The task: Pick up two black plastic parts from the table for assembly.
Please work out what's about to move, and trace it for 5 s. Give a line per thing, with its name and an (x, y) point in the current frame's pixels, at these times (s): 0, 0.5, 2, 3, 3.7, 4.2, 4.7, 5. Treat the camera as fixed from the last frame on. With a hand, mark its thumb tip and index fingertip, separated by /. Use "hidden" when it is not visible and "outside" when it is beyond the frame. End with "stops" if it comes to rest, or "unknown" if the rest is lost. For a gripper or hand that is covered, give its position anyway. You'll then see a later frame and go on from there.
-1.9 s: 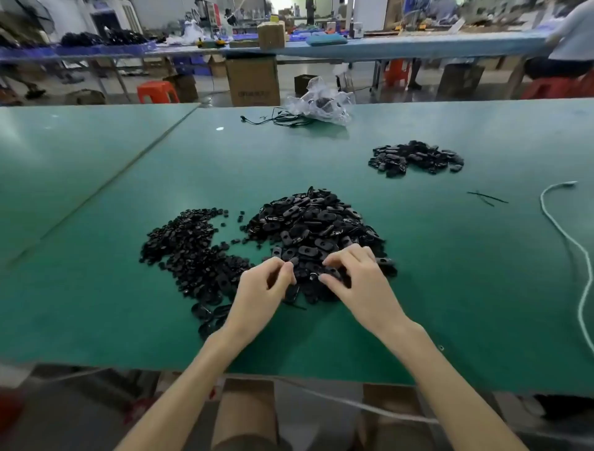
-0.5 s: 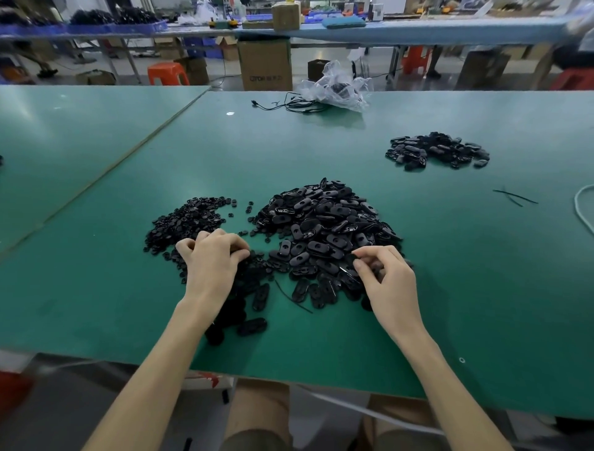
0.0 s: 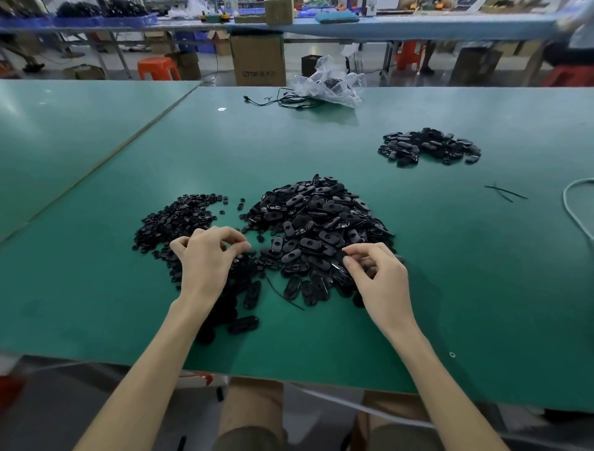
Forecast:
black oval plastic shell: (350, 257) (349, 250) (362, 253) (349, 256) stops
small black plastic insert: (250, 247) (299, 235) (341, 252) (343, 254) (341, 258) hidden hidden hidden
left hand: (249, 241)/(247, 243) (294, 243)/(296, 236) (337, 256)/(337, 250) (341, 261)/(340, 255) (342, 263)/(337, 259) (342, 263)/(344, 257) (344, 266)/(346, 258) (339, 264)/(346, 254)
right hand: (347, 260)/(343, 253) (350, 255)/(351, 247) (377, 240)/(367, 254) (355, 246)/(355, 258) (351, 253)/(350, 261) (356, 250)/(351, 256) (358, 249)/(358, 253) (359, 249)/(358, 253)

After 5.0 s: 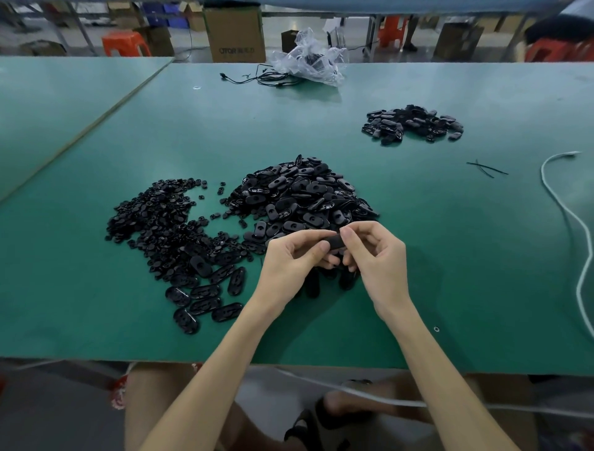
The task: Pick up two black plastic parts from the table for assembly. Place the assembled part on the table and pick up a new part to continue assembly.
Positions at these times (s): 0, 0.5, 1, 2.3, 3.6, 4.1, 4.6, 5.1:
black oval plastic shell: (335, 241) (336, 241) (326, 236) (318, 247) (413, 222) stops
black oval plastic shell: hidden hidden hidden hidden (377, 237) (377, 236) (378, 232) (368, 229)
left hand: (324, 246)/(331, 236) (324, 245)/(332, 234) (315, 237)/(323, 229) (317, 251)/(328, 239) (307, 245)/(325, 244) (291, 239)/(307, 234) (223, 233)/(232, 230) (222, 233)/(237, 223)
right hand: (344, 230)/(344, 234) (345, 229)/(344, 233) (321, 249)/(326, 252) (325, 250)/(332, 243) (397, 234)/(419, 222) (375, 240)/(375, 222) (367, 234)/(371, 220) (364, 231)/(369, 218)

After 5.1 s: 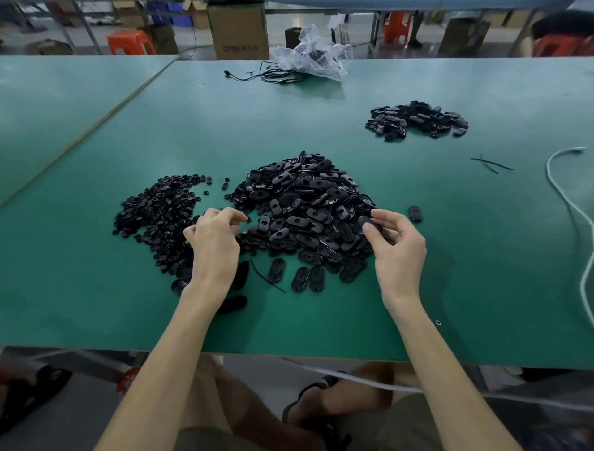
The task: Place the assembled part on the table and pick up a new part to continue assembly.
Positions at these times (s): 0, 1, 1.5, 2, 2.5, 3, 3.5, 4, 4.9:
black oval plastic shell: (370, 224) (362, 226) (355, 223) (349, 231) (343, 237) (338, 238) (333, 238) (340, 235) (340, 235)
small black plastic insert: (248, 219) (326, 227) hidden hidden hidden hidden hidden (313, 226) (334, 229)
left hand: (227, 228)/(241, 218) (322, 231)/(328, 226) (315, 226)/(322, 229) (307, 221)/(316, 229) (319, 225)/(331, 232) (312, 225)/(322, 229) (314, 229)/(324, 235) (303, 220)/(312, 224) (333, 233)/(330, 229)
right hand: (367, 226)/(371, 213) (363, 226)/(360, 216) (355, 224)/(359, 217) (355, 222)/(356, 227) (349, 224)/(350, 233) (343, 229)/(345, 236) (337, 233)/(341, 236) (346, 227)/(347, 235) (346, 228)/(351, 234)

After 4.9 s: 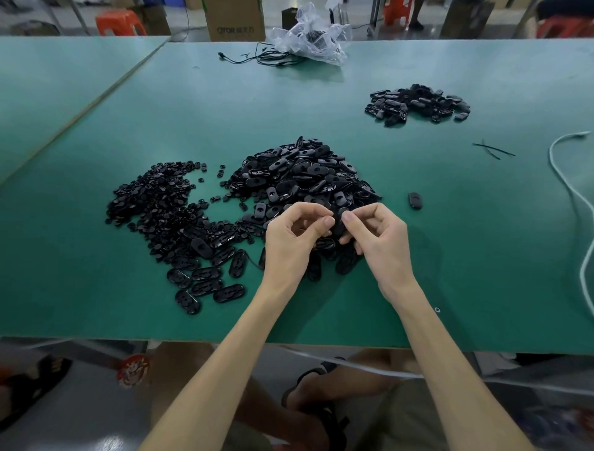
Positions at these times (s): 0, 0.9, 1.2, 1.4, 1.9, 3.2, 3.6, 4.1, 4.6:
black oval plastic shell: (339, 222) (340, 223) (348, 213) (347, 209) (340, 218) (328, 211) (331, 210) (336, 218) (333, 223)
left hand: (331, 220)/(328, 217) (325, 220)/(327, 215) (330, 221)/(332, 219) (329, 220)/(330, 217) (330, 221)/(332, 218) (332, 219)/(329, 215) (333, 218)/(332, 213) stops
right hand: (345, 215)/(349, 221) (348, 216)/(342, 207) (354, 217)/(352, 195) (347, 221)/(353, 201) (347, 219)/(340, 203) (337, 225)/(336, 210) (347, 211)/(343, 206) (347, 213)/(346, 210) (342, 218)/(343, 212)

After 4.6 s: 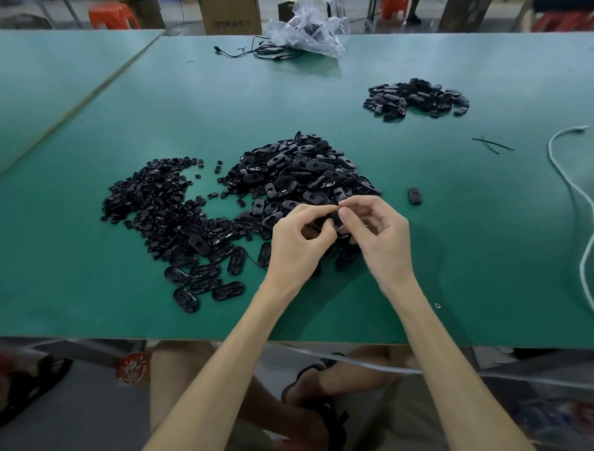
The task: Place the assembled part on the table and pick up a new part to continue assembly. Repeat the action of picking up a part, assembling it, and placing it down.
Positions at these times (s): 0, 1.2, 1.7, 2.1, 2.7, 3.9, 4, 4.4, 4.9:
black oval plastic shell: (333, 219) (338, 212) (412, 200) (416, 205) stops
black oval plastic shell: hidden hidden hidden hidden (347, 210) (344, 213) (344, 209) (334, 213) (332, 209)
small black plastic insert: hidden hidden hidden hidden hidden hidden (244, 207) (315, 211) (318, 211)
left hand: (327, 222)/(335, 209) (325, 213)/(324, 206) (305, 220)/(319, 213) (306, 219)/(324, 210) (238, 215)/(229, 205) (232, 210)/(237, 211) (237, 205)/(244, 204) (307, 213)/(316, 211) (313, 216)/(317, 209)
right hand: (341, 213)/(342, 207) (346, 212)/(348, 205) (398, 213)/(412, 199) (391, 218)/(427, 194) (337, 216)/(339, 198) (335, 215)/(341, 214) (338, 211)/(343, 212) (345, 212)/(343, 208) (343, 210)/(343, 202)

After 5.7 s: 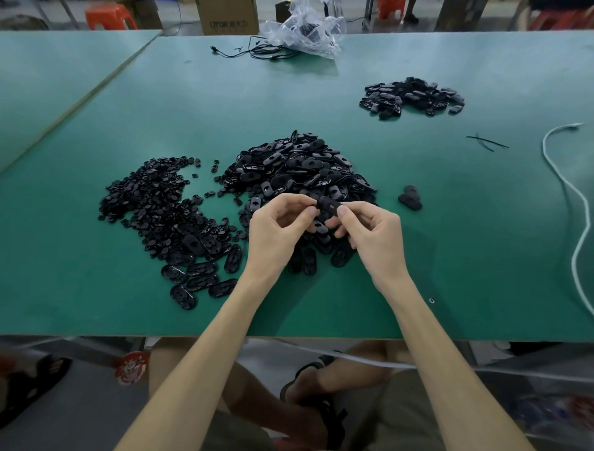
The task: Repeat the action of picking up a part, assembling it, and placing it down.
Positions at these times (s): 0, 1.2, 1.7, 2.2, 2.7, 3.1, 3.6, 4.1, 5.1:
black oval plastic shell: (329, 205) (328, 220) (327, 215) (331, 211) (325, 211) (324, 211) (320, 211) (329, 208) (324, 208)
small black plastic insert: (316, 206) (327, 215) (325, 212) (320, 209) hidden hidden hidden hidden hidden
left hand: (313, 212)/(312, 205) (322, 221)/(321, 215) (321, 217)/(320, 212) (317, 211)/(318, 208) (317, 212)/(318, 209) (316, 212)/(315, 212) (312, 215)/(311, 215) (316, 215)/(323, 205) (315, 216)/(310, 198)
right hand: (342, 210)/(334, 210) (332, 213)/(329, 206) (332, 216)/(331, 206) (341, 212)/(340, 204) (330, 218)/(332, 209) (328, 220)/(330, 212) (324, 223)/(328, 216) (331, 221)/(339, 215) (331, 217)/(339, 205)

